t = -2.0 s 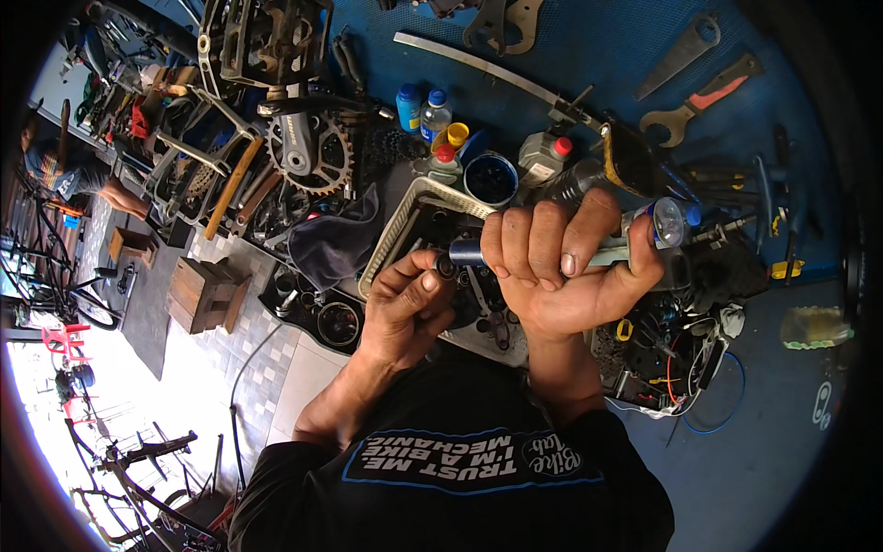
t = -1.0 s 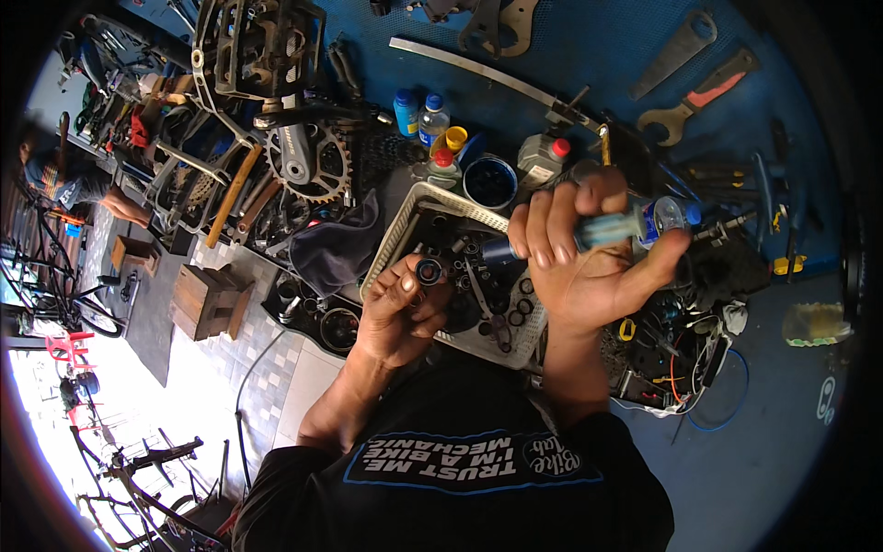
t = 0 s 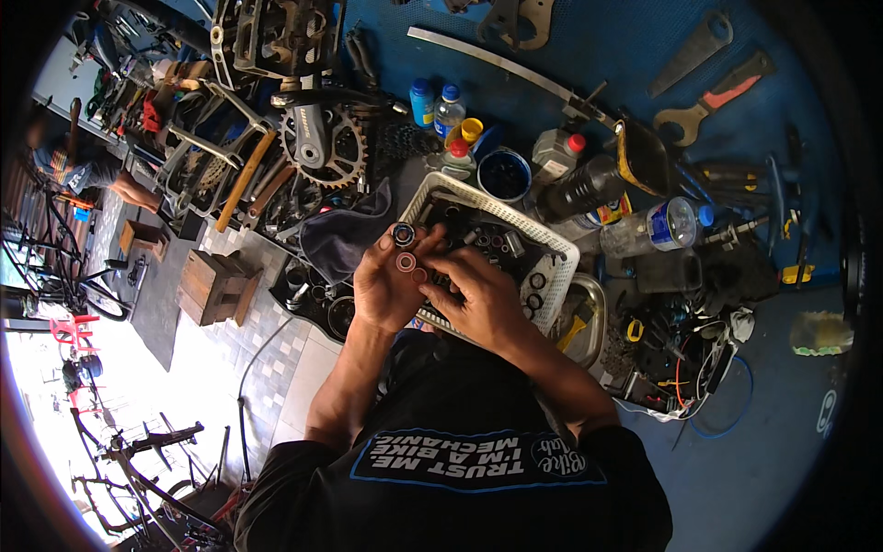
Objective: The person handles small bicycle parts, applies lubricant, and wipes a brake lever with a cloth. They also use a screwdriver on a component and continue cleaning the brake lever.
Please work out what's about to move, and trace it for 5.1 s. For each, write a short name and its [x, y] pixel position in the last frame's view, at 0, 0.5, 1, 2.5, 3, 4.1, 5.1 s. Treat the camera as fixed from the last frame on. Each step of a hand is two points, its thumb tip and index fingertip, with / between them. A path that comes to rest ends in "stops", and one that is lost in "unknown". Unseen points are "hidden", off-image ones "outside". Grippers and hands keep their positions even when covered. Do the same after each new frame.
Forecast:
small cartridge bearing: [403, 233] [418, 241] [417, 239] [436, 248] [432, 249] [448, 249] [509, 227]
small cartridge bearing: [406, 261] [405, 270] hidden hidden hidden hidden [485, 241]
red bearing seal ring: [421, 275] [439, 234] [419, 234] hidden hidden hidden hidden
left hand: [380, 240]/[415, 239] [396, 246]/[418, 241] [405, 247]/[414, 237] [426, 251]/[424, 254] [427, 254]/[421, 255] [443, 278]/[441, 247] [490, 255]/[494, 224]
right hand: [425, 288]/[430, 267] [451, 248]/[453, 231] [440, 256]/[430, 241] [442, 269]/[435, 236] [438, 247]/[434, 244] [449, 259]/[450, 229] [502, 237]/[508, 213]

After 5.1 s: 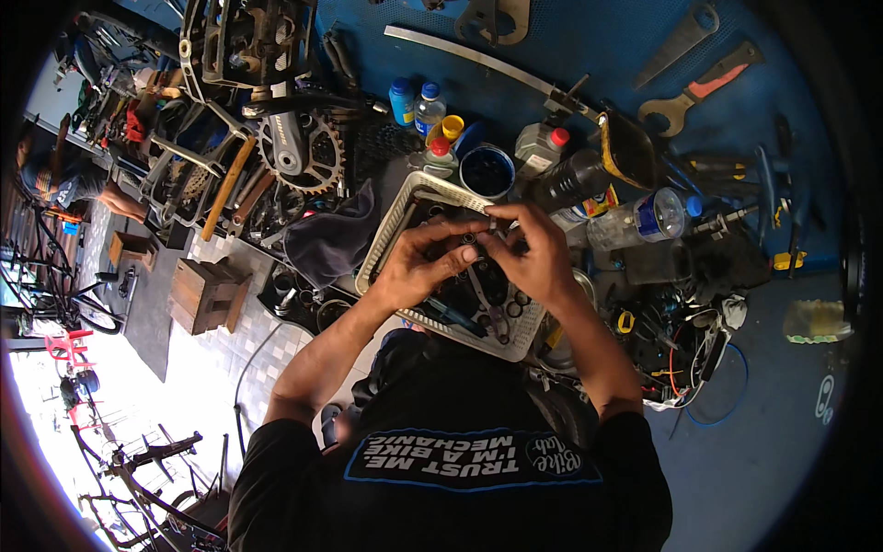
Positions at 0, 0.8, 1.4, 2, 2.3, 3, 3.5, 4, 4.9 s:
small cartridge bearing: [469, 240] [424, 273] [415, 261] [394, 265] [390, 269] [400, 267] [405, 267] [402, 265] [401, 252]
purple-handled blade tool: [490, 306] [490, 306] [490, 306] [483, 293] [483, 287] [484, 285] [487, 290] [472, 297] [464, 295]
left hand: [475, 255]/[477, 223] [422, 276]/[421, 261] [404, 262]/[415, 261] [373, 265]/[389, 265] [365, 269]/[383, 265] [377, 271]/[389, 265] [386, 275]/[394, 263] [381, 271]/[395, 264] [402, 263]/[395, 240]
right hand: [487, 236]/[492, 211] [473, 297]/[472, 288] [471, 267]/[472, 249] [474, 280]/[479, 263] [475, 272]/[479, 260] [445, 291]/[428, 267] [448, 291]/[432, 267] [440, 294]/[426, 268] [447, 278]/[434, 254]

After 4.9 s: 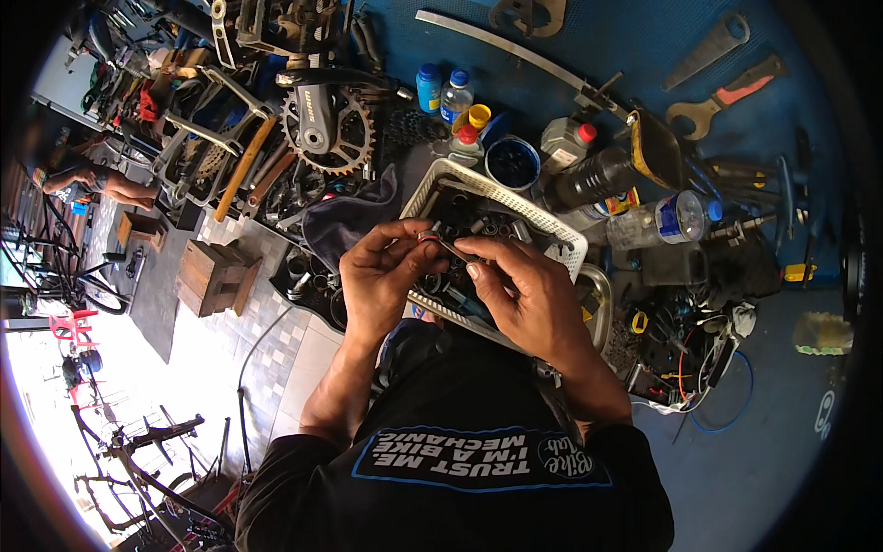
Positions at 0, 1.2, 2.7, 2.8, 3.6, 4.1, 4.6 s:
small cartridge bearing: [428, 239] [432, 241] [435, 248] [435, 247] [442, 241] [450, 236] [433, 234]
purple-handled blade tool: [504, 283] [506, 283] hidden hidden [497, 241] [499, 240] hidden
red bearing seal ring: [428, 240] hidden hidden [435, 247] [444, 238] [451, 232] hidden
left hand: [429, 249]/[422, 225] [427, 253]/[424, 237] [432, 261]/[423, 232] [427, 256]/[420, 235] [425, 247]/[429, 240] [432, 245]/[441, 239] [420, 246]/[435, 216]
right hand: [476, 267]/[464, 242] [465, 271]/[454, 247] [461, 274]/[452, 251] [461, 273]/[453, 249] [449, 251]/[457, 242] [455, 247]/[464, 240] [457, 266]/[462, 238]

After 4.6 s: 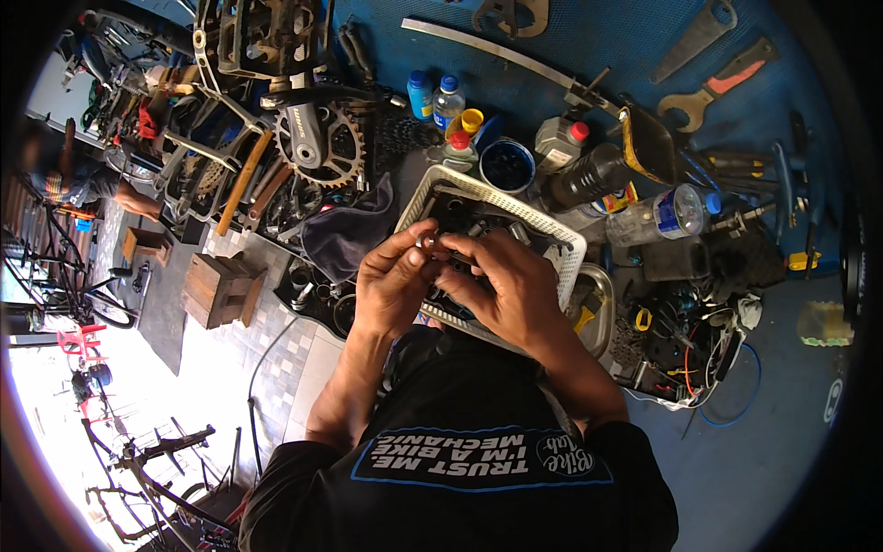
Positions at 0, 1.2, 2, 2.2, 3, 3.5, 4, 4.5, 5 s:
small cartridge bearing: [426, 241] [426, 263] [434, 263] [437, 265] [430, 257] [431, 256] [432, 258] [430, 261] [430, 265]
purple-handled blade tool: hidden [518, 277] [562, 278] [565, 281] [525, 281] [495, 274] [501, 279] [506, 283] hidden
left hand: [414, 255]/[427, 224] [405, 270]/[433, 245] [420, 274]/[437, 248] [427, 277]/[437, 248] [417, 270]/[426, 241] [424, 271]/[428, 238] [422, 273]/[427, 238] [429, 277]/[429, 243] [423, 282]/[429, 247]
right hand: [450, 273]/[453, 245] [459, 276]/[460, 261] [477, 284]/[461, 259] [477, 286]/[463, 264] [453, 268]/[455, 263] [452, 267]/[456, 262] [455, 271]/[457, 261] [460, 275]/[465, 266] [444, 281]/[458, 268]

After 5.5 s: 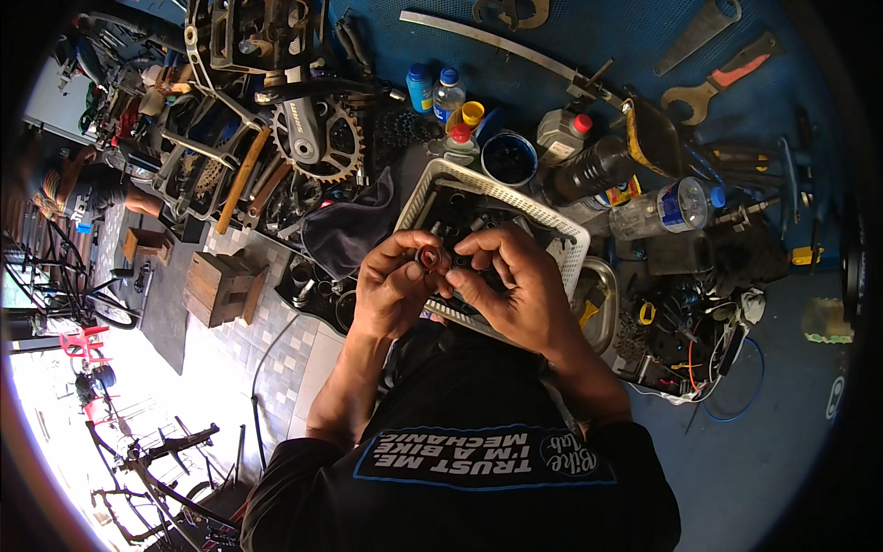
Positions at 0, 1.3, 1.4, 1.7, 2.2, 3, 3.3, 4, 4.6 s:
grease syringe: [466, 301] [466, 301] [466, 301] [466, 301] [459, 294] [573, 286] [565, 286] [560, 284] [559, 295]
small cartridge bearing: [428, 255] [422, 224] [417, 221] [400, 225] [408, 255] [453, 271] [457, 274] [464, 277] [465, 275]
red bearing seal ring: [429, 255] [433, 259] [433, 259] [409, 256] hidden hidden hidden hidden hidden
left hand: [415, 269]/[431, 237] [402, 225]/[432, 218] [398, 224]/[426, 217] [383, 231]/[402, 216] [390, 267]/[408, 233] [436, 287]/[448, 248] [442, 290]/[450, 250] [449, 291]/[458, 256] [450, 286]/[461, 254]
right hand: [451, 281]/[462, 251] [440, 271]/[437, 255] [446, 267]/[445, 252] [477, 253]/[487, 231] [465, 311]/[468, 285] [715, 274]/[617, 304] [694, 267]/[601, 304] [678, 275]/[596, 307] [668, 284]/[589, 318]

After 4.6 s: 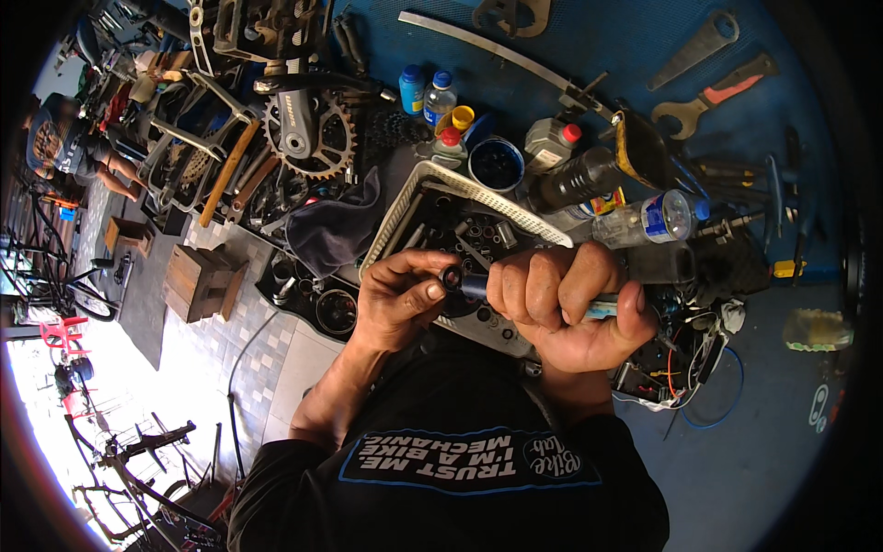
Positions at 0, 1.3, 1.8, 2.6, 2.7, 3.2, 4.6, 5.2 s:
grease syringe: [552, 297] [471, 321] [471, 321] [471, 321] [471, 321] [471, 321] [471, 321] hidden
small cartridge bearing: [451, 277] [402, 254] [416, 252] [408, 247] [415, 250] [425, 239] [436, 245] [430, 268]
left hand: [436, 287]/[447, 257] [386, 257]/[403, 239] [397, 252]/[407, 256] [392, 246]/[412, 237] [396, 251]/[424, 235] [406, 245]/[416, 242] [431, 252]/[433, 250] [434, 276]/[430, 270]
right hand: [655, 290]/[576, 321] [459, 279]/[460, 256] [467, 276]/[439, 251] [435, 291]/[436, 261] [422, 296]/[423, 269] [453, 251]/[450, 231] [445, 256]/[451, 253] [447, 292]/[438, 262]

